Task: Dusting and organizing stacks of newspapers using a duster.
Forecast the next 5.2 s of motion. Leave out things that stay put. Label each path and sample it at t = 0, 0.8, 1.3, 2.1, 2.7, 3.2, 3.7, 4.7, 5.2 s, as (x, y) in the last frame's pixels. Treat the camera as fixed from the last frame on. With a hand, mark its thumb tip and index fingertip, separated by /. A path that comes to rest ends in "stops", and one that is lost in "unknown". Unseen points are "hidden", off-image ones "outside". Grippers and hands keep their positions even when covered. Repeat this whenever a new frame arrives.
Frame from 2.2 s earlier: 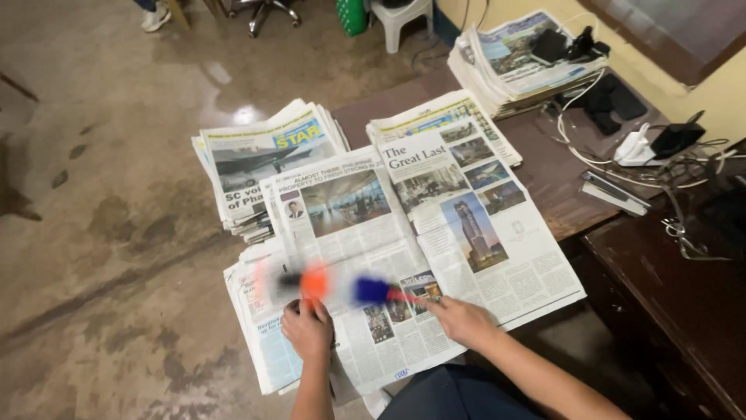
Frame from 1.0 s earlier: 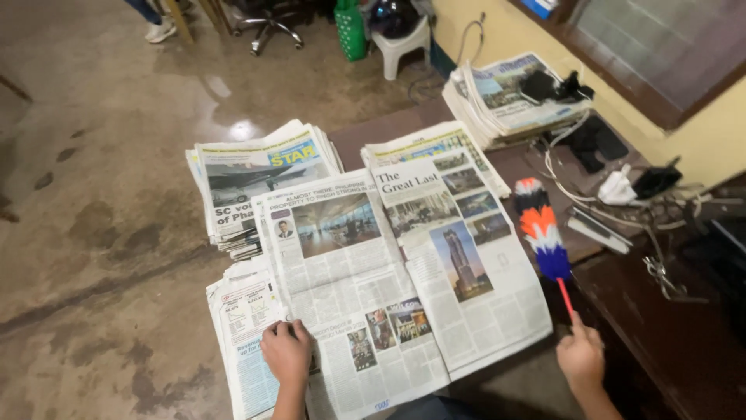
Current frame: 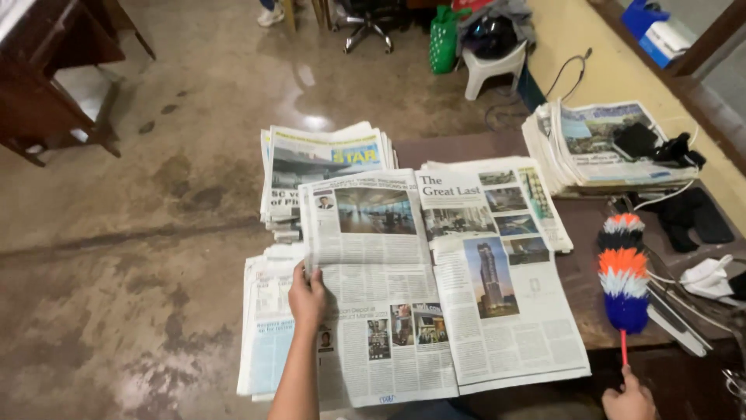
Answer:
multicolored duster with red handle: (624, 281) (359, 307) (441, 267) (627, 266) (620, 270) (620, 270) (620, 270) (620, 270) (612, 258)
Star newspaper with 'Sara drops request' headline: (436, 280) (434, 264) (434, 264) (434, 264) (434, 264) (433, 265) (433, 263) (433, 272) (432, 275)
left hand: (316, 273)/(306, 263) (333, 341)/(315, 321) (333, 339)/(315, 319) (335, 340)/(316, 319) (336, 343)/(316, 322) (336, 342)/(318, 321) (379, 328)/(374, 336) (314, 326)/(303, 330) (312, 326)/(301, 332)
right hand: (612, 391)/(626, 365) (443, 386)/(432, 363) (482, 377)/(483, 360) (623, 372)/(635, 346) (581, 340)/(590, 339) (533, 322)/(534, 315) (434, 366)/(437, 362) (594, 361)/(632, 350) (592, 346)/(595, 345)

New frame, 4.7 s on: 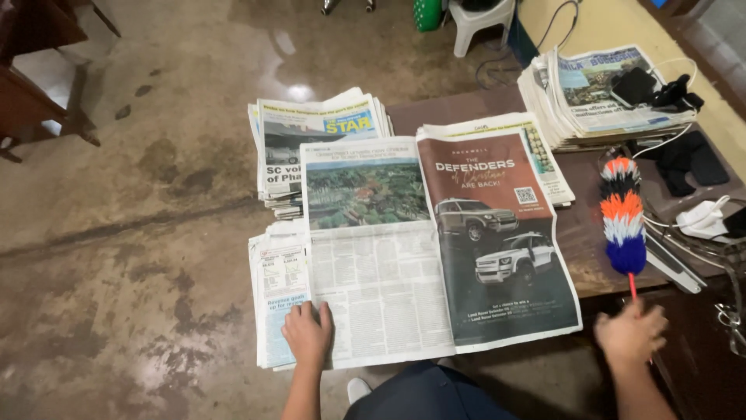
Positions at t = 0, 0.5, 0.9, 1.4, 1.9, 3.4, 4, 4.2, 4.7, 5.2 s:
multicolored duster with red handle: (624, 225) (617, 213) (401, 244) (364, 275) (351, 339) (435, 229) (564, 190) (580, 172) (616, 164) (428, 254)
Star newspaper with 'Sara drops request' headline: (438, 241) (437, 245) (437, 245) (437, 245) (437, 245) (437, 245) (437, 245) (437, 242) (383, 239) (333, 276)
left hand: (324, 305)/(314, 310) (322, 305)/(311, 312) (323, 306)/(315, 317) (323, 306)/(313, 316) (323, 312)/(318, 310) (324, 308)/(314, 318) (499, 350)/(497, 331) (503, 340)/(509, 324) (401, 349)/(403, 346) (308, 405)/(313, 401)
right hand: (599, 315)/(636, 301) (598, 300)/(600, 300) (474, 297)/(474, 307) (460, 316)/(441, 298) (444, 377)/(437, 349) (511, 303)/(498, 277) (587, 296)/(590, 280) (605, 292)/(611, 274) (625, 287)/(631, 271) (522, 320)/(511, 305)

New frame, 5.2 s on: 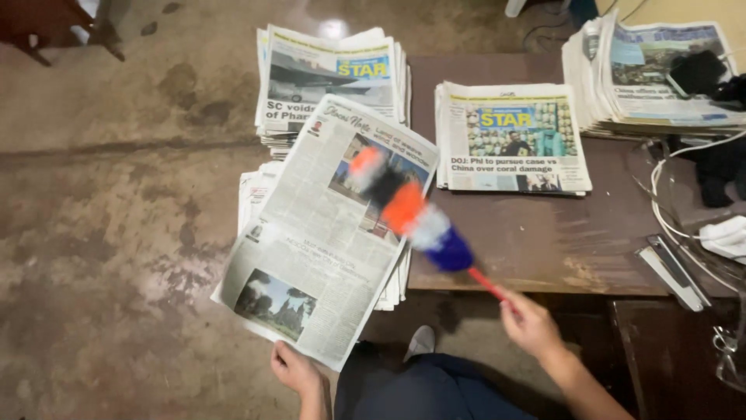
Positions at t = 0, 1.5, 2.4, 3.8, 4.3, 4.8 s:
multicolored duster with red handle: (423, 224) (436, 181) (393, 212) (470, 207) (503, 211) (453, 210)
Star newspaper with 'Sara drops request' headline: (329, 231) (336, 233) (367, 236) (364, 243) (279, 170) (327, 230)
left hand: (281, 345)/(288, 343) (330, 286)/(341, 265) (375, 321)/(386, 267) (291, 224)/(289, 216) (315, 224)/(319, 213) (283, 254)/(252, 234)
right hand: (506, 308)/(498, 291) (485, 280)/(486, 264) (451, 297)/(446, 280) (479, 316)/(486, 303) (494, 321)/(503, 310) (473, 313)/(479, 299)

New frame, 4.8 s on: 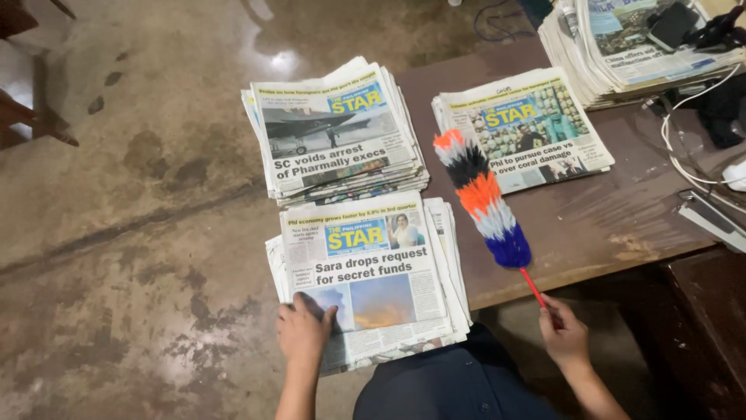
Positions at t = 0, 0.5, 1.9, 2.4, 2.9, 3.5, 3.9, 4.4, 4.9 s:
multicolored duster with red handle: (491, 215) (476, 223) (600, 245) (602, 266) (642, 234) (610, 148) (625, 156) (625, 157) (732, 144)
Star newspaper with 'Sara drops request' headline: (361, 266) (363, 266) (307, 119) (320, 127) stops
Star newspaper with 'DOJ: Phl to pursue case' headline: (525, 133) (525, 133) (525, 133) (525, 133) (525, 133) (525, 133) (537, 147) (533, 146) (540, 152)
left hand: (334, 309)/(296, 297) (317, 309)/(298, 309) (278, 158)/(260, 142) (420, 179)/(419, 165) (515, 195)/(512, 175) (509, 197)/(508, 183) (495, 186)/(472, 187) (486, 195)/(478, 196) (494, 210)/(477, 206)
right hand: (544, 313)/(546, 298) (541, 316)/(541, 300) (600, 360)/(611, 351) (619, 382)/(632, 370) (673, 348)/(682, 334) (666, 241)/(658, 223) (669, 244)/(665, 227) (664, 248)/(659, 232) (691, 252)/(702, 229)

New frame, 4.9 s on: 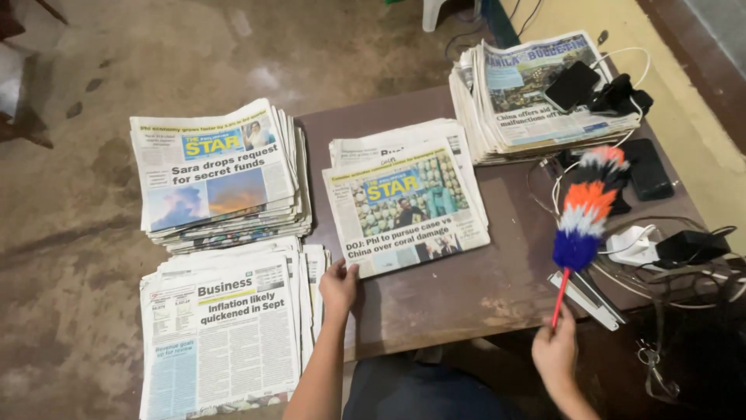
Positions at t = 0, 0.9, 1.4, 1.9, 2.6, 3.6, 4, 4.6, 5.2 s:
multicolored duster with red handle: (583, 219) (556, 213) (556, 213) (556, 213) (556, 213) (556, 213) (556, 213) (556, 213) (554, 224)
Star newspaper with 'DOJ: Phl to pursue case' headline: (406, 210) (404, 225) (404, 233) (402, 236) (416, 287) (508, 235) (532, 241) (414, 247) (413, 249)
left hand: (354, 268)/(343, 262) (348, 274)/(331, 253) (348, 278)/(345, 262) (344, 290)/(354, 276) (327, 314)/(329, 305) (405, 334)/(394, 327) (398, 321)/(393, 316) (363, 238)/(352, 242) (364, 247)/(352, 241)
right hand: (547, 329)/(560, 304) (475, 261)/(482, 253) (466, 278)/(469, 272) (467, 282)/(478, 268) (480, 347)/(463, 335) (645, 218)/(654, 207) unknown

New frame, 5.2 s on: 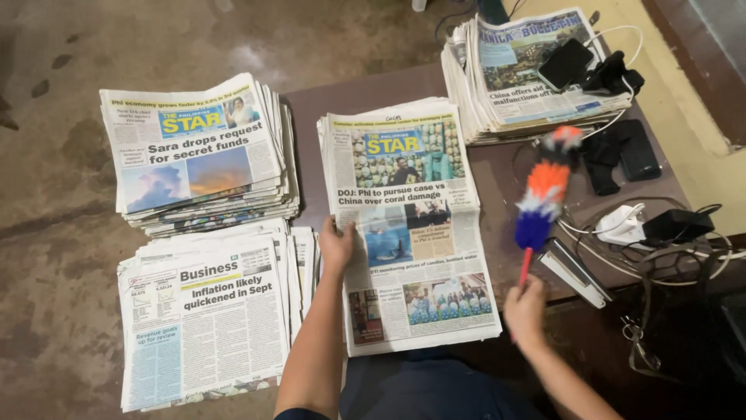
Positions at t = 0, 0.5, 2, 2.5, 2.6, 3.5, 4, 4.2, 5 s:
multicolored duster with red handle: (541, 201) (461, 176) (396, 309) (426, 305) (475, 282) (438, 263) (331, 175) (353, 112) (546, 239)
left hand: (353, 225)/(341, 219) (351, 227)/(339, 222) (344, 289)/(340, 291) (345, 292)/(342, 293) (345, 293)/(342, 293) (343, 305)/(329, 277) (371, 321)/(360, 292) (372, 322)/(360, 292) (405, 348)/(408, 322)
right hand: (512, 288)/(520, 278) (482, 269)/(483, 252) (465, 385)/(457, 361) (470, 386)/(464, 360) (483, 380)/(482, 351) (481, 359)/(476, 342) (387, 235)/(376, 218) (387, 197)/(381, 184) (554, 342)/(559, 322)

